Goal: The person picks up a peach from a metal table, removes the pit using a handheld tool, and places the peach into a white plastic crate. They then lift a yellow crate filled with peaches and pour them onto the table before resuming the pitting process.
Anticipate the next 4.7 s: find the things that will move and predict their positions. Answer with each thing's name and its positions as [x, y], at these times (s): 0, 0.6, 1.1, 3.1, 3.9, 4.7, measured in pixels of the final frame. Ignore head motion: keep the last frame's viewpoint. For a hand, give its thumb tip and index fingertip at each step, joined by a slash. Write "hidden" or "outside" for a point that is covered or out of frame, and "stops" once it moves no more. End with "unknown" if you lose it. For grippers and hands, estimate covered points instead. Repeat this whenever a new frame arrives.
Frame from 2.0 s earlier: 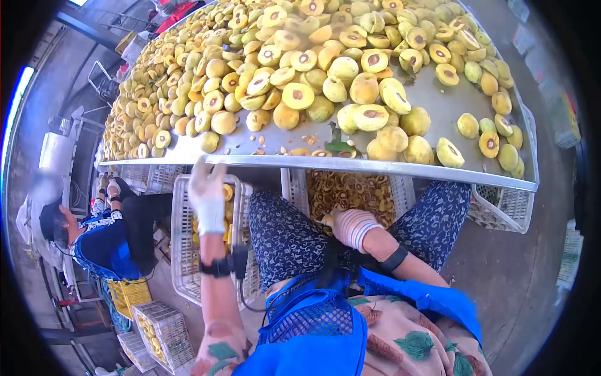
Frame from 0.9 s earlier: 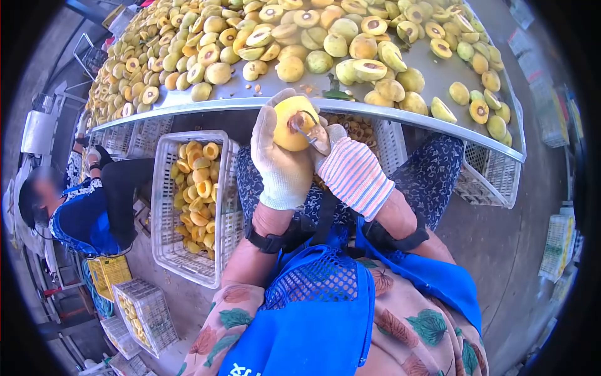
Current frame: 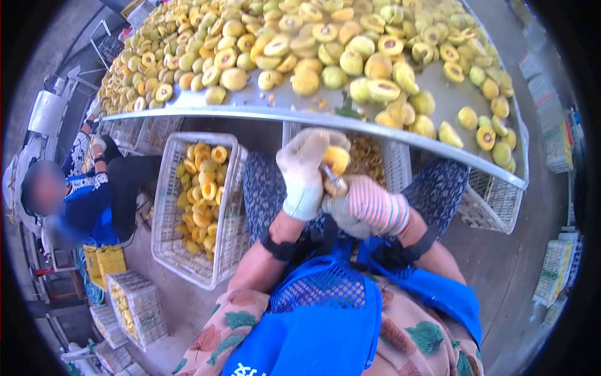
wooden-handled pitting tool: [332, 181] [336, 172] [351, 151] [343, 176] [345, 180] [325, 143]
yellow peach half: [305, 82] [305, 82] [304, 81] [215, 160] hidden hidden
yellow peach half: [383, 89] [383, 89] [383, 89] [383, 89] [391, 99] [302, 132]
left hand: [320, 133]/[335, 142] [250, 111]/[226, 102] [286, 63]/[305, 67] [194, 148]/[207, 141] [394, 103]/[380, 89] [266, 116]/[301, 100]
right hand: [322, 200]/[326, 208] [337, 178]/[343, 174] [344, 158]/[349, 148] [340, 184]/[342, 181] [353, 188]/[354, 186] [325, 160]/[337, 151]

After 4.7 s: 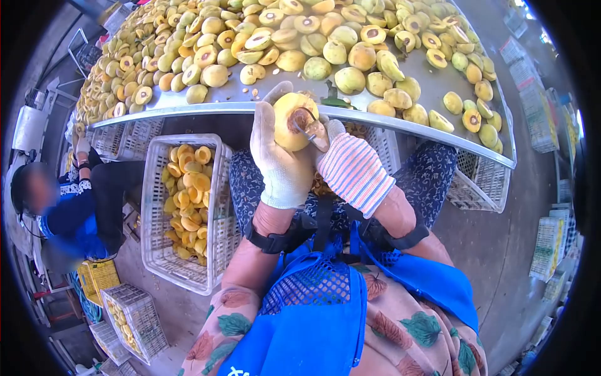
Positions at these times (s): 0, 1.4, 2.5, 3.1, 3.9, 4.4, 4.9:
wooden-handled pitting tool: [316, 133] [318, 179] [331, 169] [319, 140] [314, 153] [343, 161] [299, 168]
yellow peach half: [294, 120] [314, 155] hidden hidden hidden hidden hidden
yellow peach half: [349, 80] [349, 80] [359, 78] [300, 120] [306, 125] [319, 137] [280, 139]
left hand: [256, 105]/[290, 89] [296, 129]/[317, 135] [364, 87]/[352, 65] [273, 107]/[296, 92] [278, 107]/[297, 101] [319, 118]/[318, 113] [235, 125]/[278, 118]
right hand: [317, 149]/[329, 140] [317, 220]/[320, 220] [339, 178]/[342, 174] [313, 155]/[328, 146] [315, 165]/[321, 164] [329, 189]/[323, 183] [301, 196]/[300, 198]

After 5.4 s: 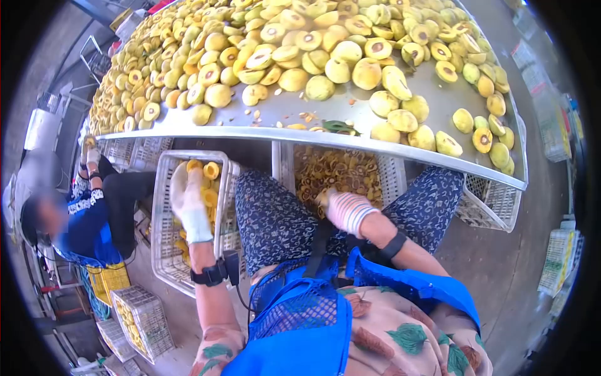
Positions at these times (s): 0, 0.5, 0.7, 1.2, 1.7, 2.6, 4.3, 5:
wooden-handled pitting tool: [323, 198] [329, 200] [330, 195] [306, 170] [300, 172] [366, 185] hidden hidden
greenish-yellow peach half: [319, 87] [319, 97] [316, 108] [277, 153] [282, 157] [388, 170] hidden hidden
left hand: [200, 169]/[189, 163] [322, 103]/[322, 81] [322, 117]/[320, 98] [269, 147]/[280, 133] [257, 149]/[273, 132] [405, 136]/[412, 162] [377, 125]/[373, 116] unknown
right hand: [327, 203]/[334, 199] [335, 205]/[339, 203] [332, 204]/[341, 201] [298, 184]/[313, 177] [303, 192]/[308, 182] [345, 220]/[348, 223] [437, 123]/[438, 124] [544, 303]/[539, 303]

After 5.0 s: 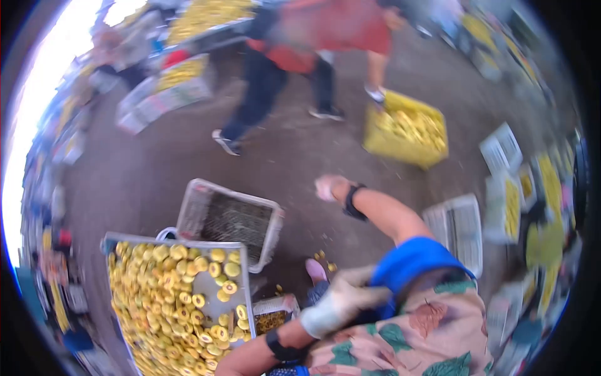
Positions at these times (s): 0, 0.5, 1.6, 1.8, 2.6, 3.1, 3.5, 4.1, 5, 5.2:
yellow plastic crate: [407, 130] [407, 130] [407, 130] [295, 150] [296, 154] [251, 178] [198, 266] [202, 266] [183, 342] [173, 365]
left hand: [387, 293]/[393, 280] [344, 230]/[345, 233] [309, 270]/[313, 271] [287, 300]/[289, 302] [315, 194]/[307, 197] [268, 259]/[261, 258] [231, 328]/[230, 328] [236, 345]/[228, 346] [246, 344]/[242, 345] [221, 368]/outside
right hand: [322, 194]/[323, 193] [395, 198]/[395, 200] [357, 157]/[358, 156] [348, 141]/[353, 142] [337, 162]/[334, 169] [319, 202]/[315, 215] [274, 299]/[267, 298] [234, 220]/[236, 231] [199, 360]/[184, 344] [188, 366]/[174, 349]

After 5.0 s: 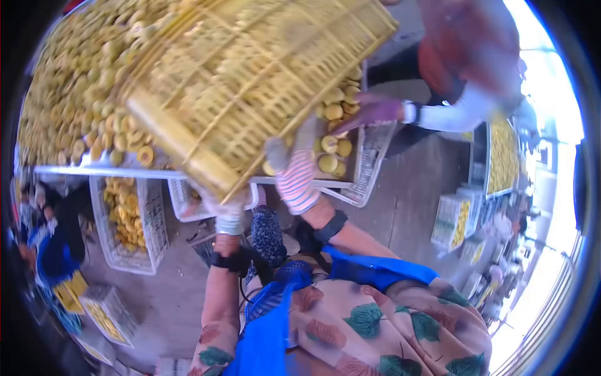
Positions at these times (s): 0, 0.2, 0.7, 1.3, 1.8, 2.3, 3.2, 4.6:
yellow plastic crate: [258, 83] [209, 70] outside [219, 40] [451, 102] [461, 226] [461, 226] [441, 187]
left hand: [257, 193]/[244, 177] [235, 172]/[195, 153] [104, 26]/[108, 29] [139, 124]/[149, 116] [374, 177]/[353, 150] [302, 268]/[298, 259] [246, 275]/[245, 270] [317, 190]/[317, 187]
right hand: [267, 142]/[297, 116] [263, 125]/[295, 96] [126, 116]/[132, 94] [268, 161]/[274, 142] [407, 145]/[390, 126] [342, 176]/[326, 173] [292, 184]/[285, 174] [425, 175]/[424, 181]

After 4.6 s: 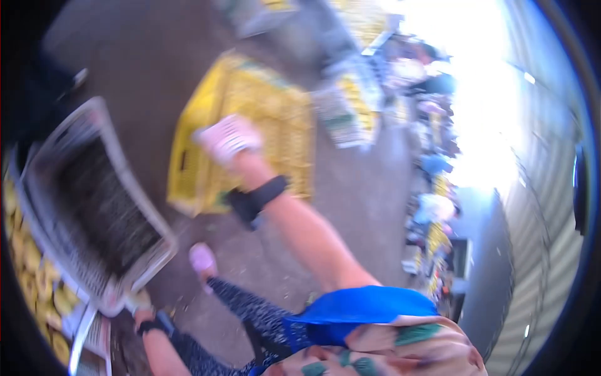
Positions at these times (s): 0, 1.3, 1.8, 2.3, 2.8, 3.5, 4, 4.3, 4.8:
yellow plastic crate: [244, 136] outside [135, 344] [73, 291] [36, 264] stops
left hand: [138, 283]/[135, 278] [179, 360]/[146, 331] [141, 313]/[140, 302] outside unknown
right hand: [208, 132]/[223, 139] outside [160, 368]/[180, 309] [113, 313]/[93, 277] unknown

